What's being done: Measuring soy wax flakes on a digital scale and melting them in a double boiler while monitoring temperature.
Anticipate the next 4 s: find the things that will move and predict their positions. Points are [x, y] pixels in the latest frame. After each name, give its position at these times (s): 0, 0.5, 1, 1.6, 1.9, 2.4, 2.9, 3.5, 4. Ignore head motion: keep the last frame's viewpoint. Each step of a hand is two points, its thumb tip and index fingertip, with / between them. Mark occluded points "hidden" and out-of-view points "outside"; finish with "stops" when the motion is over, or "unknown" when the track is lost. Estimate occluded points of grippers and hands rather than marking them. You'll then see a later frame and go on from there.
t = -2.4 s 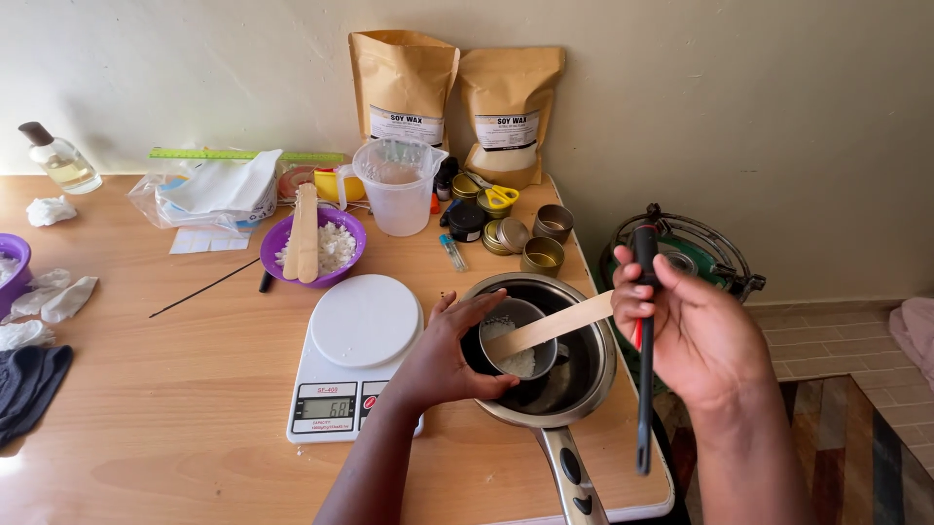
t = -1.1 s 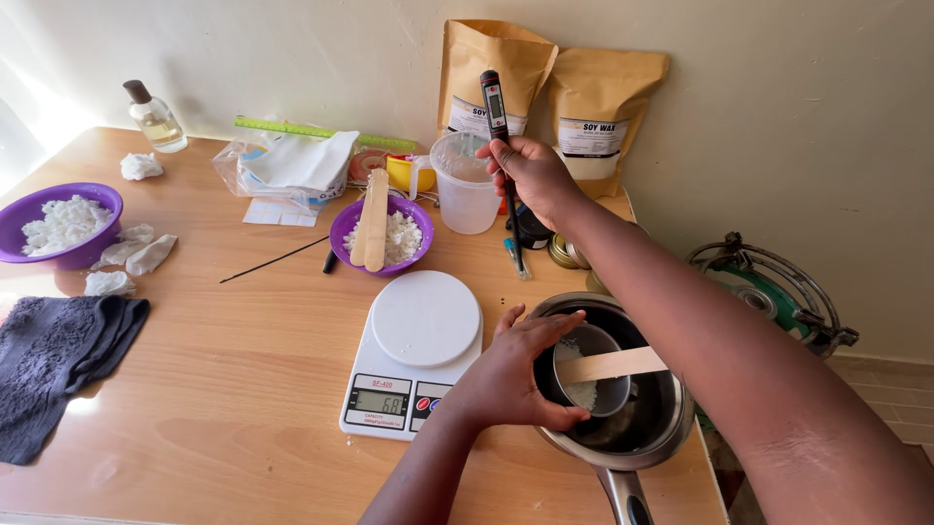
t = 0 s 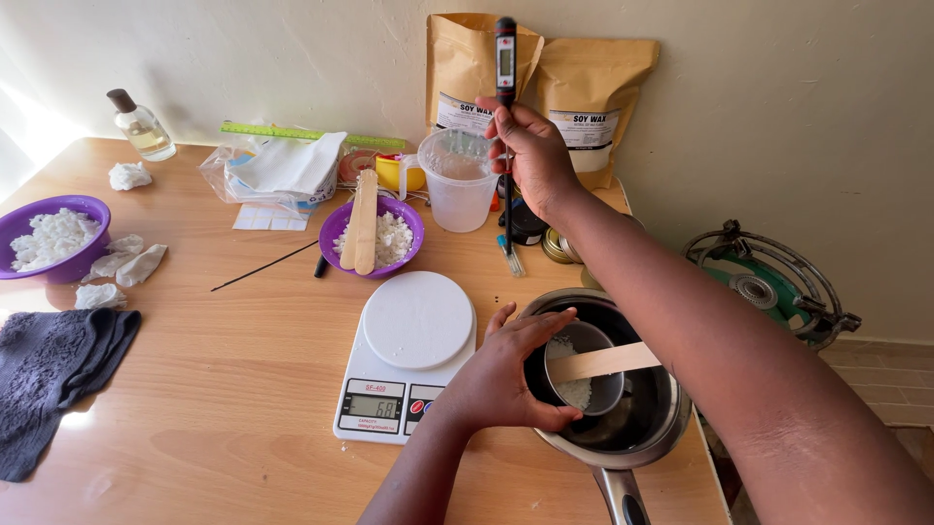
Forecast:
digital probe thermometer: [505, 85] [497, 87] [578, 66] [857, 441] [763, 428] [717, 391] [723, 414] [706, 420] [705, 426]
black probe sheath with red clip: [508, 201] [492, 249] [498, 298] stops
right hand: [499, 110]/[480, 99] [497, 117]/[480, 129] [535, 118]/[540, 90] [742, 396]/[737, 370] [681, 403]/[678, 373] [672, 409]/[686, 388] [721, 410]/[707, 399] [730, 440]/[726, 419] [736, 442]/[734, 410]

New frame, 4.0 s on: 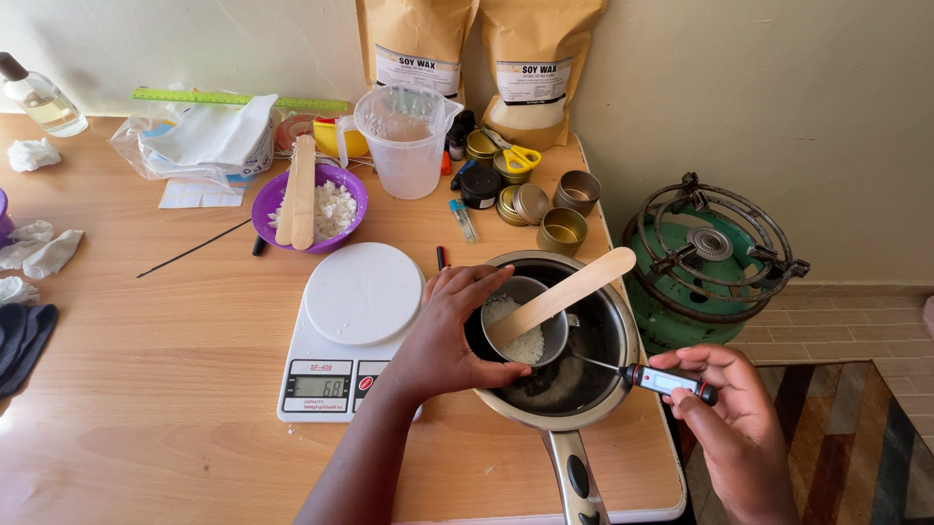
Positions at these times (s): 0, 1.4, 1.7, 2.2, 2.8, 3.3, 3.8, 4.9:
digital probe thermometer: [649, 379] [640, 374] [636, 374] [628, 373] [633, 380] [637, 386] [638, 382] [623, 377]
small metal cup of wax flakes: [524, 322] [526, 324] [526, 322] [527, 329] [543, 332] [542, 331] [542, 333] [541, 344]
left hand: [529, 376]/[515, 270] [525, 377]/[514, 271] [525, 375]/[513, 269] [527, 387]/[519, 275] [533, 387]/[548, 267] [543, 391]/[542, 284] [552, 390]/[540, 281] [549, 403]/[538, 290]
right hand: [679, 392]/[677, 361] [679, 368]/[663, 346] [673, 371]/[659, 344] [667, 371]/[653, 335] [665, 377]/[650, 352] [663, 384]/[647, 361] [666, 383]/[652, 357] [689, 363]/[669, 340]

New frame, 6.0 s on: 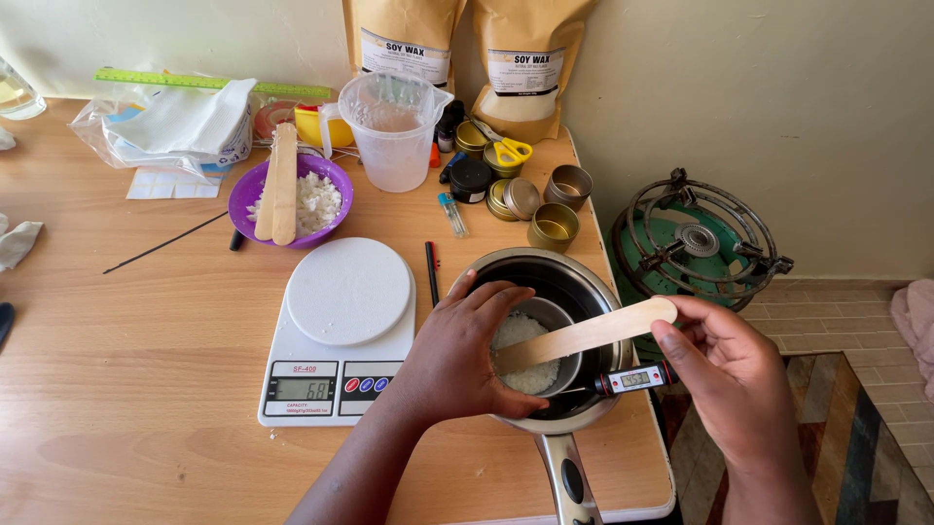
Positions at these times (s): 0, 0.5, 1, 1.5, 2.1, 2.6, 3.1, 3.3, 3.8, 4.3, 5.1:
wooden stirring stick: [587, 334] [589, 340] [595, 358] [595, 362] [633, 354] [593, 349] [699, 337] [699, 344] [612, 335] [612, 365] [605, 366]
right hand: [662, 332]/[660, 297] [591, 349]/[562, 335] [600, 376]/[572, 350] [608, 376]/[581, 360] [636, 356]/[630, 353] [586, 359]/[585, 355] [766, 345]/[737, 335] [761, 347]/[729, 338] [640, 348]/[629, 334] [633, 368]/[621, 354] [603, 367]/[604, 358]

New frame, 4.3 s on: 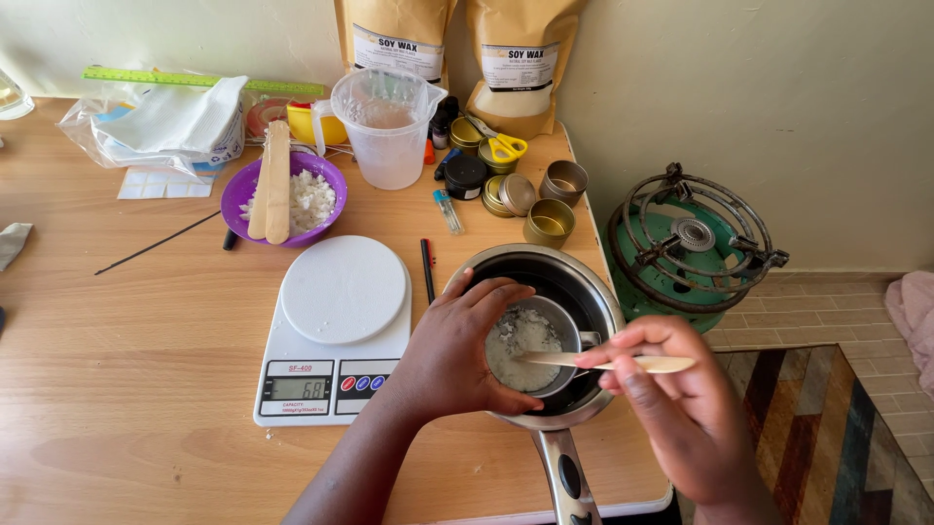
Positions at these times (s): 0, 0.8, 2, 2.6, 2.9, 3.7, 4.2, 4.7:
wooden stirring stick: [604, 360] [596, 361] [592, 364] [582, 359] [605, 379] [608, 372] [579, 373] [608, 355]
right hand: [628, 363]/[616, 349] [598, 362]/[599, 353] [602, 372]/[588, 367] [583, 368]/[577, 359] [622, 372]/[605, 373] [617, 379]/[604, 371] [586, 378]/[576, 366] [620, 375]/[613, 368]

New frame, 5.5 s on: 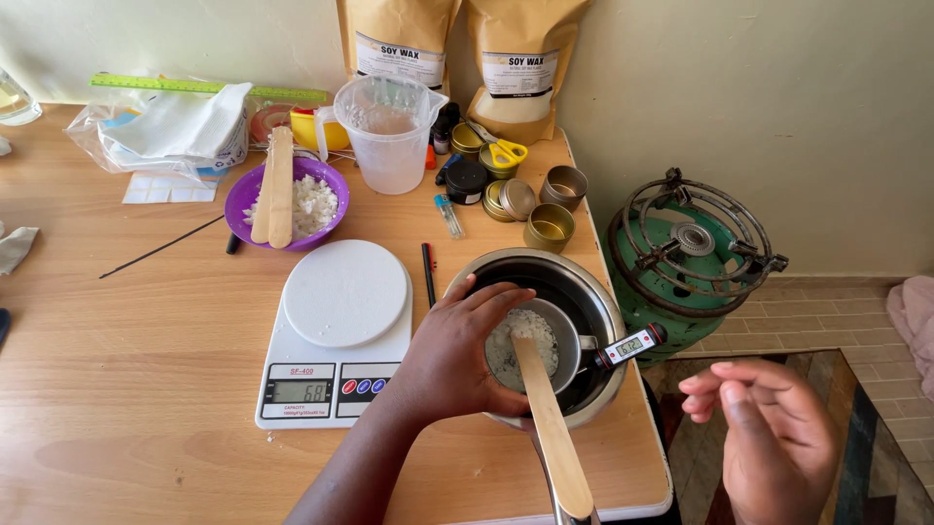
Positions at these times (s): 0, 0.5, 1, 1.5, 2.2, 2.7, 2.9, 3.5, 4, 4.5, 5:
wooden stirring stick: [550, 423] [550, 423] [590, 400] [581, 397] [591, 398] [585, 397] [577, 390] [613, 366] [573, 387] [585, 385] [598, 380]
right hand: [730, 392]/[722, 372] [578, 478]/[561, 427] [587, 448]/[580, 425] [586, 442]/[559, 408] [610, 425]/[579, 404] [607, 403]/[571, 384] [590, 402]/[557, 379] [629, 385]/[599, 356] [589, 427]/[571, 413] [589, 422]/[581, 412] [602, 400]/[587, 372]

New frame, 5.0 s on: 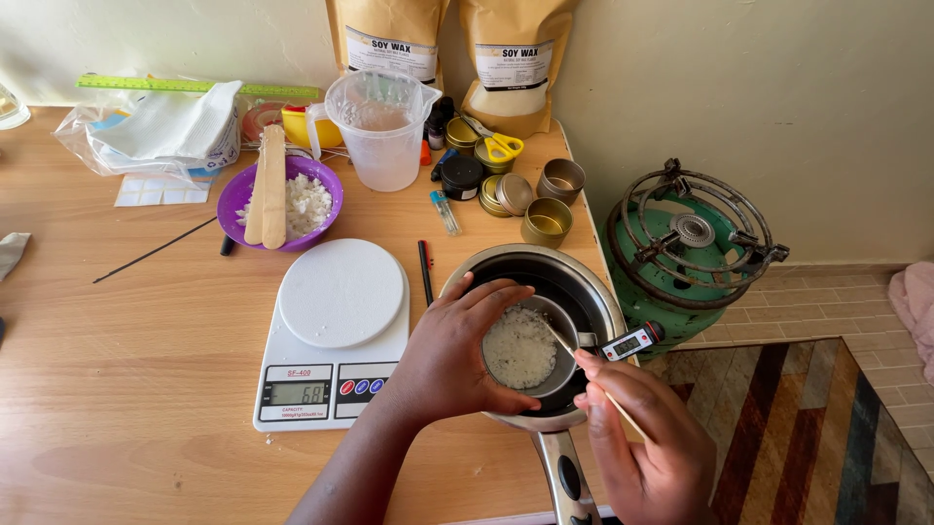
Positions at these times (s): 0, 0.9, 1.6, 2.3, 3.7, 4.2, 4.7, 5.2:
wooden stirring stick: [595, 378] [612, 387] [593, 359] [603, 367] [581, 362] [585, 369] [582, 353] [578, 347]
right hand: [600, 398]/[584, 370] [627, 401]/[618, 389] [597, 370]/[592, 358] [611, 392]/[608, 380] [582, 381]/[578, 369] [582, 394]/[579, 379] [591, 377]/[584, 367] [586, 364]/[577, 348]

